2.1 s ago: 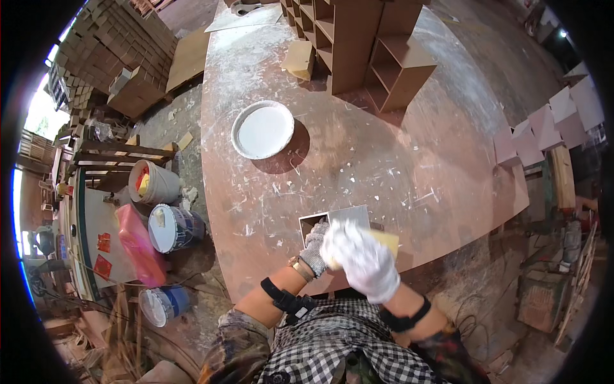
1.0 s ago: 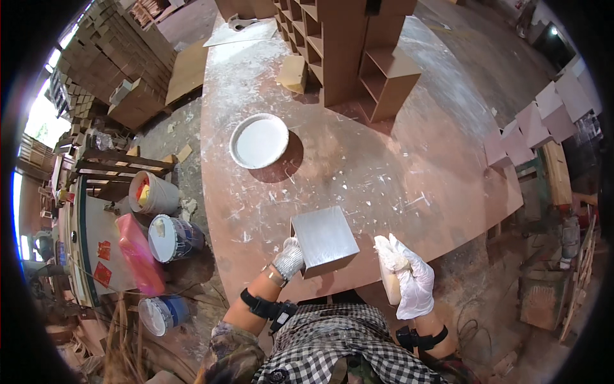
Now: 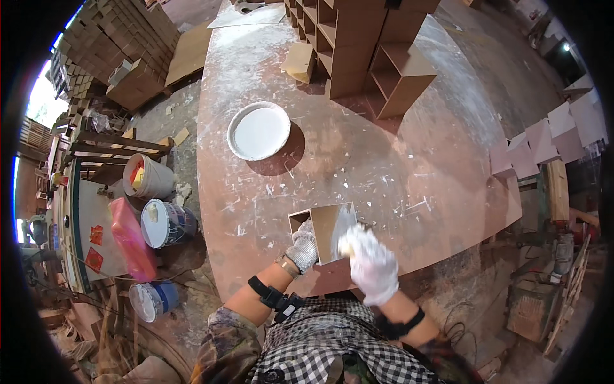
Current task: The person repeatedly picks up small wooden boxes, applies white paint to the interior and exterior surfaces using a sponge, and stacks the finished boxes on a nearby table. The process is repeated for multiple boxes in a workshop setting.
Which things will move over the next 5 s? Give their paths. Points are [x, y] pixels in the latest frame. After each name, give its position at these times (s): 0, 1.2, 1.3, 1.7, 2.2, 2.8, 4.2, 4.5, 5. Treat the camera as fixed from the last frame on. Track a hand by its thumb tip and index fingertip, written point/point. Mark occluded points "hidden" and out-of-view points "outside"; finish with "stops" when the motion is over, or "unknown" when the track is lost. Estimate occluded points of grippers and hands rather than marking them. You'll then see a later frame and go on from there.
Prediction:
white-painted wooden box: [324, 231] [330, 237] [331, 233] [330, 235] [335, 231] [337, 227] [329, 233] [328, 243] [318, 256]
yellow paint sponge: [353, 246] [343, 202] [335, 194] [333, 208] [365, 201] [377, 267] [364, 289] [360, 205] [345, 239]
left hand: [330, 232]/[328, 225] [330, 216]/[330, 209] [338, 235]/[333, 225] [337, 232]/[335, 216] [342, 235]/[337, 218] [343, 231]/[337, 224] [334, 239]/[334, 223] [326, 253]/[333, 242] [332, 259]/[343, 241]
right hand: [355, 250]/[351, 232] [332, 201]/[315, 193] [337, 197]/[322, 184] [339, 220]/[335, 194] [360, 210]/[337, 192] [378, 277]/[349, 270] [373, 289]/[364, 274] [370, 212]/[363, 192] [349, 250]/[337, 240]

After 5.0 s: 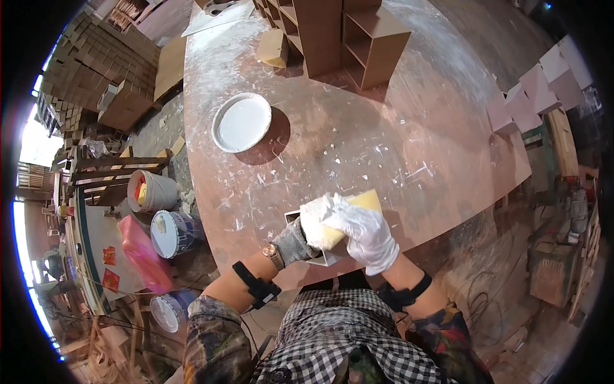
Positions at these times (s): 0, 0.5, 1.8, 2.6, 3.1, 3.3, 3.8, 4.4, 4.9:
white-painted wooden box: [319, 240] [319, 226] [480, 171] [496, 106] [460, 96] [454, 118] [447, 120] [458, 124] [464, 124]
yellow paint sponge: [338, 217] [361, 218] [528, 248] [520, 204] [509, 203] [504, 215] [502, 228] [500, 214] [495, 219]
left hand: [333, 241]/[342, 221] [320, 238]/[321, 225] [483, 183]/[488, 166] [498, 114]/[496, 94] [470, 99]/[459, 97] [465, 125]/[455, 124] [457, 120]/[449, 121] [475, 132]/[467, 129] [481, 130]/[470, 123]
right hand: [345, 228]/[329, 219] [377, 221]/[369, 201] [527, 257]/[533, 248] [518, 209]/[520, 201] [511, 210]/[513, 195] [507, 225]/[509, 208] [504, 234]/[506, 221] [503, 222]/[504, 207] [499, 227]/[499, 211]

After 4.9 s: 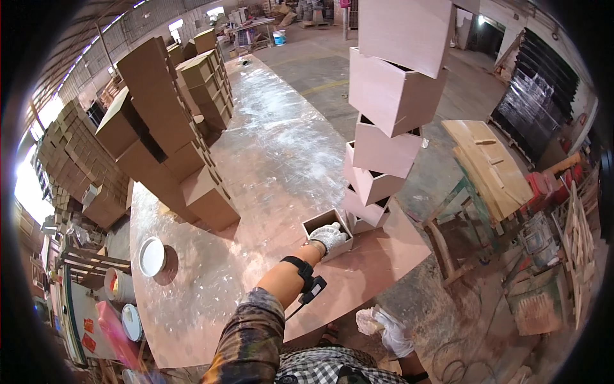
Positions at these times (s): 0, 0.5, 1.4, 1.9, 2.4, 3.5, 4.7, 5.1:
brown wooden box: [209, 198] [209, 198] [209, 198] [208, 191] [200, 218] [164, 323] stops
yellow paint sponge: [371, 322] [370, 322] [318, 304] [328, 333] [318, 322] [163, 315] [162, 301] [150, 314]
left hand: [345, 236]/[339, 229] [347, 230]/[339, 220] [236, 207]/[243, 192] [242, 198]/[242, 189] [214, 207]/[186, 199] [154, 329]/[165, 322] stops
right hand: [382, 327]/[373, 313] [378, 327]/[371, 315] [308, 287]/[304, 275] [329, 320]/[329, 307] [314, 305]/[312, 292] [173, 316]/[158, 309] [155, 301]/[161, 300] [147, 316]/[147, 314]

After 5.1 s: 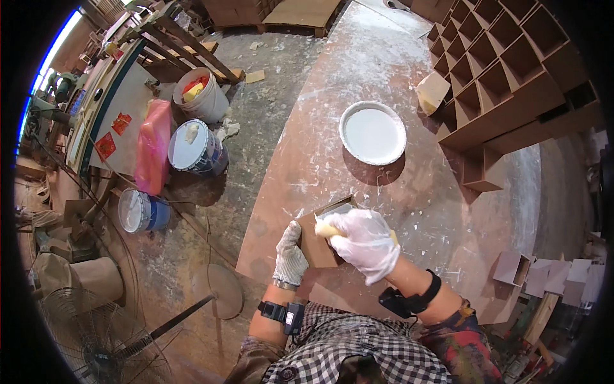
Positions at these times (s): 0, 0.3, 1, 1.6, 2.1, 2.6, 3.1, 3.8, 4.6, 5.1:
yellow paint sponge: [345, 231] [360, 254] [366, 214] [354, 227] [380, 232] [395, 231] [355, 216] [377, 259] [360, 252] [354, 258]
right hand: [338, 232]/[329, 223] [348, 264]/[340, 253] [350, 204]/[351, 201] [343, 230]/[331, 220] [357, 251]/[347, 248] [364, 239]/[360, 230] [354, 213]/[345, 209] [354, 241]/[347, 236] [364, 251]/[351, 254] [361, 258]/[350, 254]

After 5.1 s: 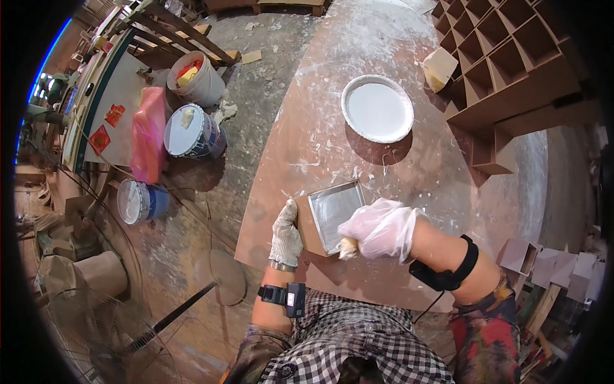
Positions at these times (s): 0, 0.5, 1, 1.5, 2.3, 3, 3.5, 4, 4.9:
brown wooden box: [330, 219] [334, 217] [335, 212] [336, 214] [335, 211] [339, 209] [333, 211] [329, 211] [334, 209]
yellow paint sponge: [359, 245] [385, 209] [391, 242] [381, 201] [375, 213] [385, 206] [346, 201] [361, 195] [404, 235]
left hand: [289, 200]/[304, 197] [288, 199]/[307, 197] [296, 192]/[309, 192] [293, 194]/[306, 193] [299, 194]/[311, 193] [303, 194]/[313, 193] [301, 193]/[316, 189] [302, 194]/[315, 191] [296, 194]/[309, 193]
right hand: [367, 245]/[354, 240] [379, 200]/[364, 194] [370, 222]/[366, 216] [379, 176]/[370, 160] [366, 183]/[362, 182] [374, 173]/[372, 171] [344, 204]/[340, 196] [346, 198]/[338, 178] [383, 240]/[380, 218]

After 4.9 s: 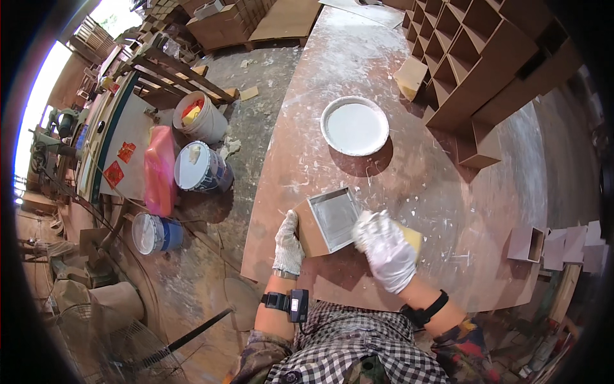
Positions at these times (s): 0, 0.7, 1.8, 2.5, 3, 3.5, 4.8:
brown wooden box: [327, 223] [324, 223] [310, 211] [321, 197] [346, 201] [353, 207] [358, 199]
yellow paint sponge: [390, 236] [381, 205] [420, 245] [389, 152] [392, 157] [386, 179] [360, 200]
left hand: [290, 212]/[303, 211] [281, 214]/[298, 211] [287, 217]/[298, 210] [325, 202]/[324, 195] [346, 211]/[346, 200] [353, 219]/[354, 208] [365, 225]/[365, 212]
right hand: [371, 243]/[365, 223] [388, 215]/[379, 196] [447, 228]/[414, 207] [369, 145]/[368, 135] [372, 150]/[373, 141] [394, 192]/[382, 162] [335, 202]/[321, 180]

